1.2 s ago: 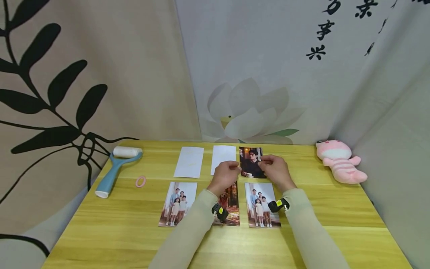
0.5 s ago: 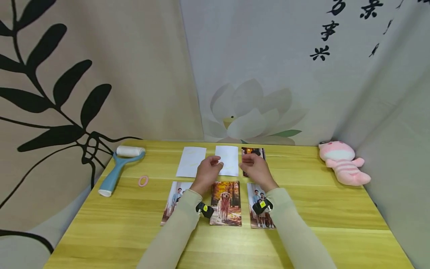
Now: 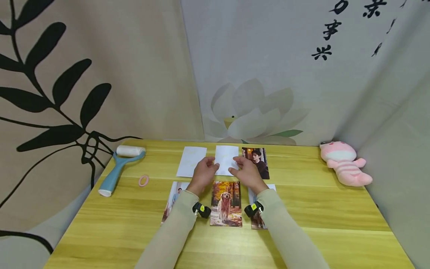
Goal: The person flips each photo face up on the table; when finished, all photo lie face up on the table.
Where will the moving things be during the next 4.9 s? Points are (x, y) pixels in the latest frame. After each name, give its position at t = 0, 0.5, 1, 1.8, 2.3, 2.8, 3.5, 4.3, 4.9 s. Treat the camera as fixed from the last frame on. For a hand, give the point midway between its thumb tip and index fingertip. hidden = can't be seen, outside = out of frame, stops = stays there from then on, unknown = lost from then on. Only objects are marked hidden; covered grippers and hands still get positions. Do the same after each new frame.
left hand: (213, 160) (214, 161) (212, 161) (213, 163) (215, 159) (228, 159) (234, 164) (218, 158) (212, 162)
right hand: (227, 163) (224, 166) (223, 170) (223, 169) (221, 165) (227, 153) (234, 152) stops

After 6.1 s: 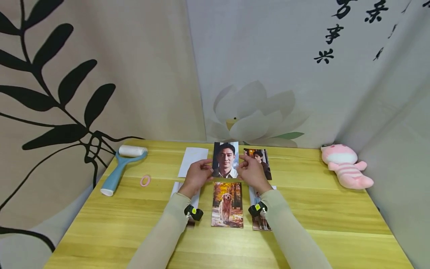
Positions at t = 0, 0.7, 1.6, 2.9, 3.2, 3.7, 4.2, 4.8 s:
left hand: (209, 165) (209, 167) (197, 160) (180, 160) (181, 160) (178, 161) (180, 163) (183, 157)
right hand: (233, 162) (233, 166) (216, 159) (193, 166) (191, 170) (192, 170) (192, 170) (190, 164)

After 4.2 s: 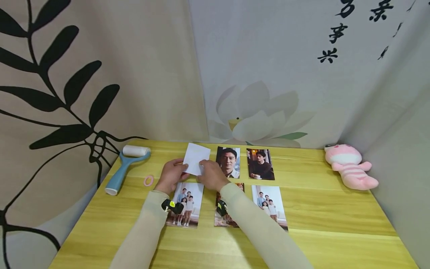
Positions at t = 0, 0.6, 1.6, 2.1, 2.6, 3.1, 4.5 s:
golden retriever photo: (196, 159) (196, 155) (207, 153) (208, 152) (206, 154) (204, 153) (195, 159)
left hand: (183, 162) (185, 156) (208, 161) (209, 161) (194, 155) (187, 157) (178, 164)
right hand: (195, 170) (193, 164) (205, 151) (209, 152) (209, 153) (210, 154) (202, 164)

